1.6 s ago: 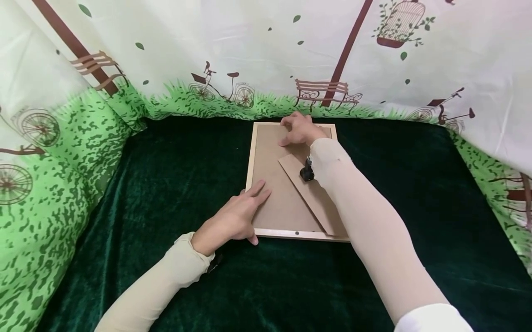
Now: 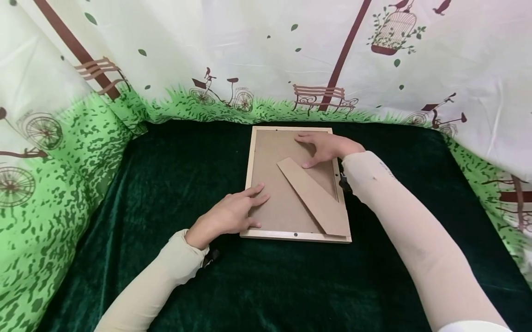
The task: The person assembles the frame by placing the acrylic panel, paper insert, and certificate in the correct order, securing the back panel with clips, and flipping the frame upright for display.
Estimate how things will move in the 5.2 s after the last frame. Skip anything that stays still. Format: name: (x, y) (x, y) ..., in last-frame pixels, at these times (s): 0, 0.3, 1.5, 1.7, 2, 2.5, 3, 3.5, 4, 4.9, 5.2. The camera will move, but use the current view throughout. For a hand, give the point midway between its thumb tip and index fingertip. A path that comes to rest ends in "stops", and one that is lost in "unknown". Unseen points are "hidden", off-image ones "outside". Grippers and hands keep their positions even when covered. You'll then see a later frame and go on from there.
right hand: (302, 152) (321, 158) (334, 166) (334, 166) (334, 167) (338, 174) (344, 208) (344, 214) stops

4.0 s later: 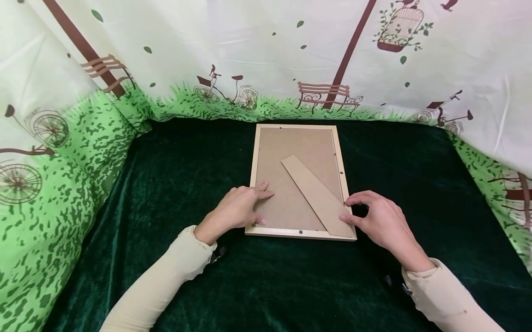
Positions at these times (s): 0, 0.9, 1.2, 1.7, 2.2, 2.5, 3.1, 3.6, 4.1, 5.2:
left hand: (274, 209) (274, 209) (274, 209) (275, 209) (274, 209) (274, 209) (274, 209) (274, 209) (271, 206) (258, 206)
right hand: (349, 212) (348, 212) (348, 212) (348, 213) (344, 213) (328, 222) (325, 224) (325, 223) (325, 223) (325, 227)

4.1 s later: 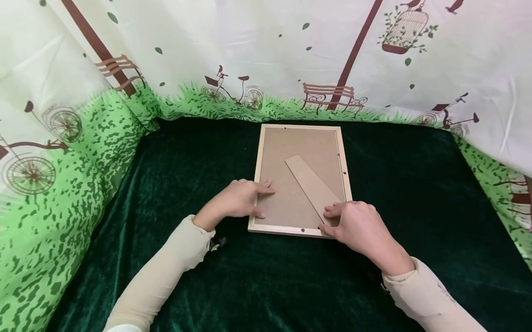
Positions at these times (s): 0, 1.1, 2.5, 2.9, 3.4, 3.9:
left hand: (274, 204) (262, 204) (262, 202) (261, 200) (263, 202) (265, 179)
right hand: (328, 221) (328, 226) (350, 203) stops

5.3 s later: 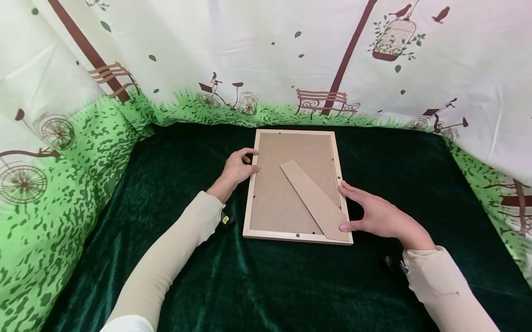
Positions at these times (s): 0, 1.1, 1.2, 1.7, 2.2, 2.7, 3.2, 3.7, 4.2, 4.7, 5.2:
left hand: (262, 158) (262, 158) (263, 158) (267, 153) (282, 141) stops

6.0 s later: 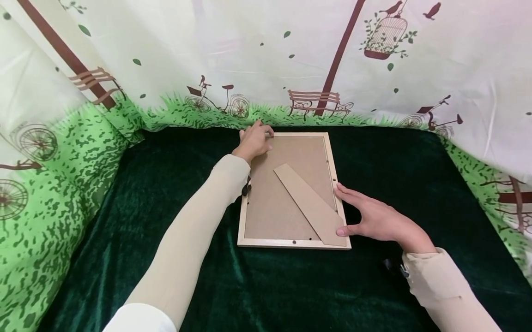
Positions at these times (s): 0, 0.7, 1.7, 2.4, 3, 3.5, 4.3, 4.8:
left hand: (277, 140) (276, 141) (277, 142) (275, 145) (258, 171) (241, 189) (254, 211) (251, 205)

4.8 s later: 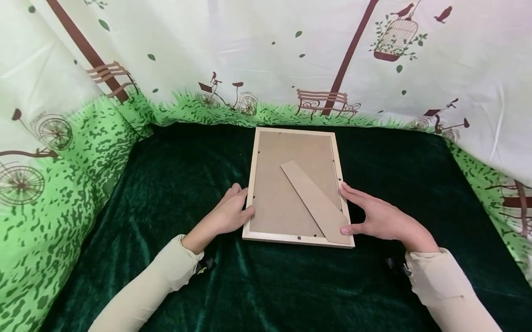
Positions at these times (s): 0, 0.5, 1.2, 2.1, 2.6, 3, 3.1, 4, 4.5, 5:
wooden picture frame with kickstand: (297, 183) (298, 178) (299, 178) (307, 159) (306, 137) (302, 138) (302, 138) (308, 140) (306, 139) (308, 135)
left hand: (258, 200) (257, 185) (258, 187) (280, 140) (283, 121) (273, 128) (272, 127) (240, 132) (235, 125) (226, 113)
right hand: (344, 209) (344, 206) (322, 186) (344, 172) (342, 170) (317, 182) (316, 182) (383, 130) (386, 122) (401, 122)

